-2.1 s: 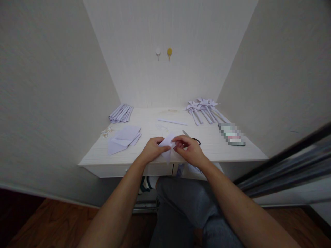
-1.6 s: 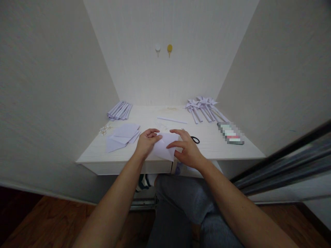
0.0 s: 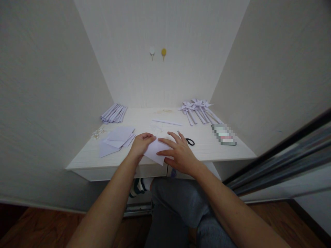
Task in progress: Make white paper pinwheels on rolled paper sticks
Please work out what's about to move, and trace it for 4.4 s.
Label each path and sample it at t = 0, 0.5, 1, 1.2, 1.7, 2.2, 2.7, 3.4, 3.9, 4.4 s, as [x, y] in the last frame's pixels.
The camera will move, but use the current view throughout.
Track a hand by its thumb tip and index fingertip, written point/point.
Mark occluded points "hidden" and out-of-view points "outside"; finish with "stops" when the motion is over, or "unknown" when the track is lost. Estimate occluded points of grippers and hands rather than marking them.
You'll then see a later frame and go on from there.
creased white paper square: [156, 150] [159, 147] [159, 151] [159, 152] [159, 152] [159, 153] [159, 152] [155, 143] [164, 151] [174, 154]
left hand: [158, 137]/[153, 138] [161, 142]/[158, 141] [161, 144]/[162, 146] [161, 146]/[163, 147] [161, 146]/[163, 148] [162, 146]/[164, 148] [162, 146]/[163, 148] [152, 132]/[155, 133] [154, 137]/[158, 139] [168, 146]/[162, 146]
right hand: [165, 159]/[157, 155] [163, 151]/[164, 152] [164, 147]/[165, 151] [164, 148]/[166, 153] [164, 147]/[166, 152] [163, 147]/[166, 150] [163, 147]/[166, 150] [160, 135]/[159, 136] [173, 144]/[176, 147] [184, 140]/[186, 143]

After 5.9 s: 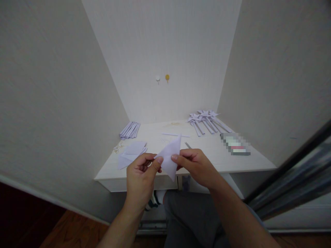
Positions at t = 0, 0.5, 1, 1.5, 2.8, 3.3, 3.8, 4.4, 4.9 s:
creased white paper square: [170, 158] [174, 164] [168, 161] [143, 172] [141, 185] [143, 153] [157, 149] [156, 157] [156, 157]
left hand: [163, 157]/[161, 159] [167, 162]/[164, 165] [161, 160]/[158, 163] [133, 175]/[130, 177] [130, 186]/[136, 185] [143, 159]/[147, 168] [156, 155]/[155, 162] [150, 155]/[150, 158] [149, 158]/[145, 153]
right hand: [170, 157]/[170, 166] [179, 147]/[179, 152] [167, 159]/[168, 167] [139, 217]/[155, 213] [146, 169]/[158, 183] [143, 153]/[152, 162] [163, 140]/[166, 148] [163, 151]/[165, 153] [159, 157]/[158, 161]

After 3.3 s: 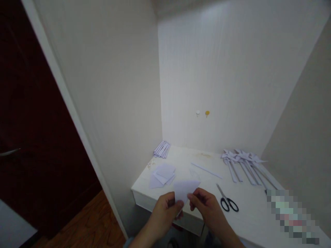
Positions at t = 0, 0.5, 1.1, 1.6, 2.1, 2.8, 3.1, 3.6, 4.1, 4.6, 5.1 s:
creased white paper square: [185, 191] [193, 187] [191, 196] [191, 196] [193, 203] [189, 206] [196, 197] [203, 205] [187, 179] [196, 186] [201, 199]
small pin: hidden hidden hidden hidden hidden hidden hidden hidden hidden [157, 154] [179, 180]
left hand: [186, 200]/[185, 206] [192, 195]/[189, 199] [187, 192]/[185, 193] [185, 194]/[182, 187] [189, 202]/[191, 199] [184, 200]/[182, 197] [173, 193]/[173, 195] [158, 166]/[157, 162] [158, 165]/[158, 160] [160, 156]/[159, 152] [179, 179]/[182, 179]
right hand: [187, 193]/[191, 203] [202, 183]/[202, 189] [200, 194]/[201, 195] [195, 198]/[192, 201] [193, 203]/[190, 205] [195, 201]/[198, 205] [202, 196]/[205, 199] [207, 199]/[208, 201] [192, 174]/[195, 177] [202, 182]/[204, 187] [209, 196]/[211, 201]

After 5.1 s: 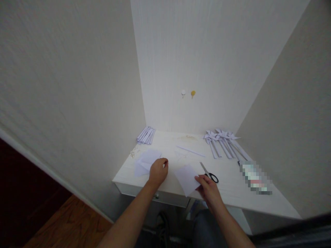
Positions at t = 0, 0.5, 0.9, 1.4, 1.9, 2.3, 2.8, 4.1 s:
creased white paper square: [187, 179] [181, 181] [174, 177] [172, 167] [164, 162] [162, 157] [164, 147] [170, 153]
black-handled scissors: [208, 174] [208, 174] [208, 174] [205, 176] [213, 178] [211, 174] [199, 186] [190, 196]
left hand: [165, 163]/[168, 163] [174, 171]/[174, 171] [168, 173]/[169, 175] [162, 167]/[164, 164] [155, 164]/[155, 161] [154, 159]/[153, 157] [156, 153]/[155, 149] [165, 159]/[160, 153]
right hand: [194, 176]/[196, 180] [188, 177]/[189, 181] [200, 175]/[203, 174] [206, 180]/[209, 180] [214, 182]/[213, 189] [211, 179]/[208, 181] [191, 198]/[192, 195] [183, 211]/[190, 212]

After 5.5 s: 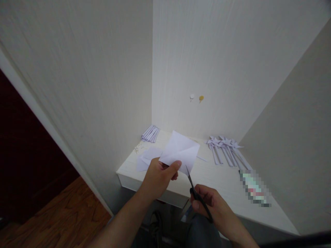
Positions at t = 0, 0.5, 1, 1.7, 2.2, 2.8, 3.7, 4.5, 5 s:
left hand: [182, 161]/[177, 176] [183, 161]/[177, 177] [182, 162]/[176, 179] [182, 164]/[176, 179] [183, 166]/[176, 180] stops

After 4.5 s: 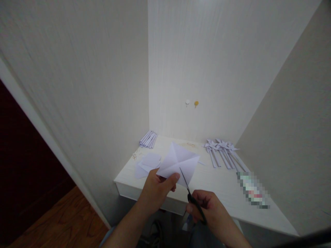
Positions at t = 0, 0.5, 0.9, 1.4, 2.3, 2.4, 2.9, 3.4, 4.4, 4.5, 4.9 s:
creased white paper square: [178, 163] [179, 164] [178, 164] [179, 164] [180, 180] [181, 174] [182, 164] [183, 167] [182, 164] [182, 164] [173, 156]
black-handled scissors: [190, 194] [190, 194] [190, 194] [189, 194] [205, 174] [204, 173] [207, 171] [202, 169] [206, 167] [207, 168] [195, 180]
left hand: [180, 174]/[174, 187] [180, 174]/[174, 188] [180, 174]/[174, 188] [180, 174]/[174, 187] [175, 183]/[174, 183] [175, 175]/[172, 177] [185, 177]/[183, 190] [183, 178]/[180, 188] [179, 175]/[179, 179] [178, 175]/[178, 177] [172, 167]/[170, 168]
right hand: [181, 206]/[195, 214] [182, 205]/[195, 214] [181, 205]/[195, 214] [181, 205]/[193, 214] [189, 181]/[195, 180] [190, 179]/[196, 179] [191, 172]/[196, 176] [190, 171]/[190, 173] [191, 171]/[194, 174] [191, 170]/[194, 174] [187, 189]/[185, 187]

